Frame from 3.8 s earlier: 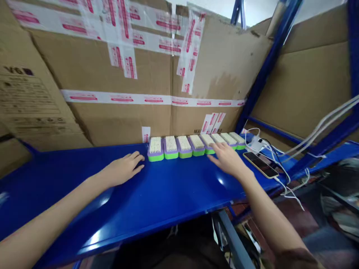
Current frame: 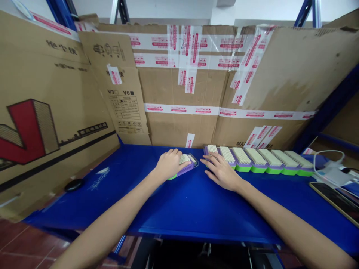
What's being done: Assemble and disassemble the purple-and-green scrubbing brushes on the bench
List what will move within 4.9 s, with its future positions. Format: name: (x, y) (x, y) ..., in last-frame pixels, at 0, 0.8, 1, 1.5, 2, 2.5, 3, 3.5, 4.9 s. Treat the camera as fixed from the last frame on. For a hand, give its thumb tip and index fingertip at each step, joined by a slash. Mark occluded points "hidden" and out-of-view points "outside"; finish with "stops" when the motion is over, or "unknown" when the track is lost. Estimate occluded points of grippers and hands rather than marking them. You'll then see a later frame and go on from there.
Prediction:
purple-and-green scrubbing brush: (183, 166) (189, 174) (191, 175) (194, 173) (197, 169) (197, 166) stops
clear plastic brush cap: (194, 160) (204, 173) (206, 174) (208, 174) (209, 172) (210, 167) (210, 164) stops
left hand: (189, 162)/(181, 158) (197, 176)/(190, 166) (198, 175)/(191, 168) (199, 173)/(194, 166) (200, 185)/(200, 158) (201, 180)/(201, 156) (196, 174)/(201, 154) (194, 174)/(200, 155) (197, 174)/(202, 157)
right hand: (206, 170)/(199, 160) (201, 184)/(198, 158) (200, 187)/(197, 162) (201, 183)/(198, 163) (201, 182)/(202, 157) (201, 178)/(204, 155) (202, 167)/(208, 155) (202, 167)/(206, 157) (209, 160)/(205, 162)

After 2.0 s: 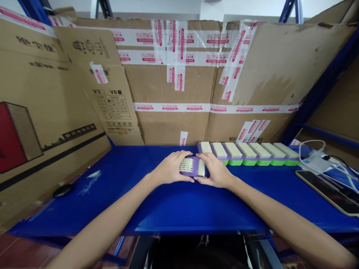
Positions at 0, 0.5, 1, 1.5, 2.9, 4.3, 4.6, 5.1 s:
purple-and-green scrubbing brush: (190, 167) (190, 163) (190, 163) (188, 163) (189, 164) (180, 155) (181, 156) (182, 159)
clear plastic brush cap: (202, 168) (203, 163) (203, 160) (202, 160) (203, 160) (204, 159) (202, 171) (199, 171)
left hand: (193, 182)/(192, 155) (194, 176)/(193, 153) (190, 171)/(194, 152) (187, 171)/(193, 152) (191, 171)/(195, 155) (180, 160)/(183, 142) (182, 162)/(184, 143) (184, 166)/(186, 147)
right hand: (195, 179)/(194, 154) (194, 174)/(196, 152) (195, 164)/(200, 152) (195, 164)/(198, 154) (201, 156)/(198, 159) (200, 169)/(200, 151) (200, 172)/(195, 165) (198, 182)/(203, 173)

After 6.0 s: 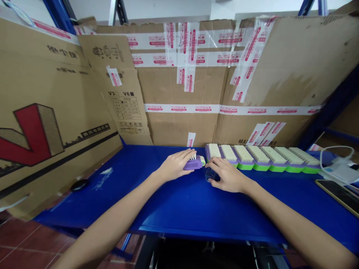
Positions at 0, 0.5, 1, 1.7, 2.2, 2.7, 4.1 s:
left hand: (193, 170)/(196, 153) (192, 173)/(199, 156) (191, 171)/(196, 155) (192, 171)/(198, 156) (194, 171)/(201, 153) (195, 171)/(198, 152) (198, 176)/(197, 152)
right hand: (210, 179)/(205, 170) (211, 179)/(209, 171) (207, 176)/(207, 170) (216, 171)/(211, 171) (211, 171)/(210, 169) (206, 170)/(207, 156) (206, 172)/(205, 159)

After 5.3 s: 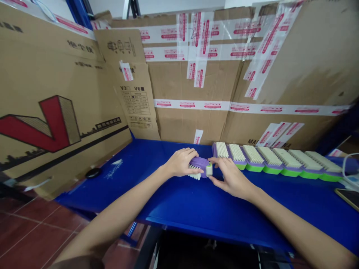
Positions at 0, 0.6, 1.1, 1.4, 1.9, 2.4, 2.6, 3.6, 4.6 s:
purple-and-green scrubbing brush: (199, 167) (199, 169) (200, 167) (200, 166) (200, 163) (199, 165) (201, 164) (207, 165) (207, 166)
left hand: (204, 174)/(197, 160) (205, 175)/(198, 162) (205, 179)/(198, 160) (204, 180)/(198, 158) (205, 177)/(198, 156) (205, 183)/(198, 157) (206, 184)/(200, 156) (210, 177)/(208, 155) (210, 178)/(209, 154)
right hand: (211, 175)/(207, 162) (206, 175)/(213, 173) (208, 174)/(213, 171) (208, 173)/(212, 168) (212, 169)/(210, 162) (211, 170)/(212, 161) (214, 167)/(214, 160) (217, 165)/(218, 160) (217, 164)/(215, 160)

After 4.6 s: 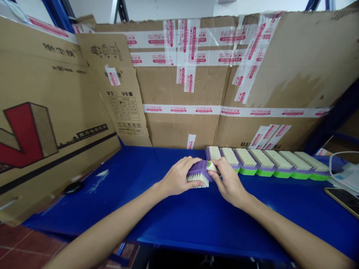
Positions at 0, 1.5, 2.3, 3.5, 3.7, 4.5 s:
purple-and-green scrubbing brush: (200, 173) (199, 175) (198, 182) stops
left hand: (204, 186)/(202, 160) (205, 188)/(206, 182) (206, 188)/(202, 188) (205, 183)/(198, 188) (206, 183)/(198, 186) (205, 183)/(203, 177)
right hand: (210, 171)/(208, 166) (207, 178)/(201, 169) (207, 182)/(202, 173) (206, 181)/(203, 173) (207, 181)/(204, 172) (207, 179)/(206, 171)

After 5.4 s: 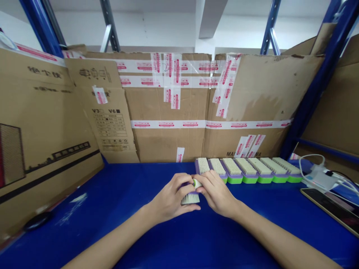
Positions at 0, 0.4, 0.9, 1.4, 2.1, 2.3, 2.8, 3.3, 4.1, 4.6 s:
left hand: (199, 208)/(196, 189) (197, 203)/(196, 191) (197, 201)/(196, 194) (195, 199)/(194, 197) (196, 200)/(192, 195) (196, 202)/(191, 196) (197, 202)/(189, 196) (196, 201)/(190, 193) stops
right hand: (199, 190)/(191, 179) (198, 189)/(191, 179) (196, 190)/(192, 183) (195, 194)/(193, 190) (195, 193)/(193, 188) (195, 192)/(194, 188) (193, 195)/(189, 189) (195, 194)/(187, 189) (194, 195)/(186, 187) (195, 194)/(185, 187)

